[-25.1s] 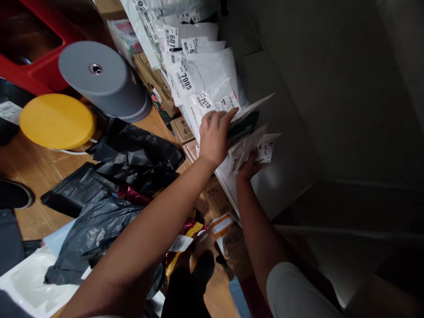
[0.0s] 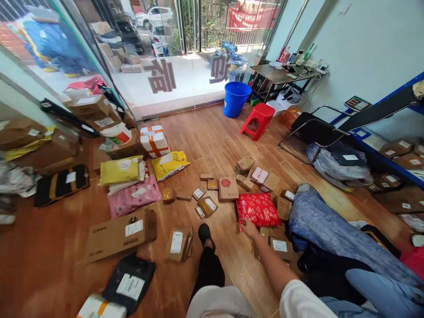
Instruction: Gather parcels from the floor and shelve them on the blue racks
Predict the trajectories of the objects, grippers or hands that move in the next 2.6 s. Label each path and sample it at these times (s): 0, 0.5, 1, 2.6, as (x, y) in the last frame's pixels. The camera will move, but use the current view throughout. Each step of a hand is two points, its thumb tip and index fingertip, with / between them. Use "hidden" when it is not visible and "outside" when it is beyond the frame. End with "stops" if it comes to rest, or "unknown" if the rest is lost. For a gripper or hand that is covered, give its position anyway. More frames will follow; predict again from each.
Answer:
right hand: (243, 227)/(242, 222) (213, 207)/(214, 199) (205, 197)/(203, 194) (210, 204)/(198, 198)

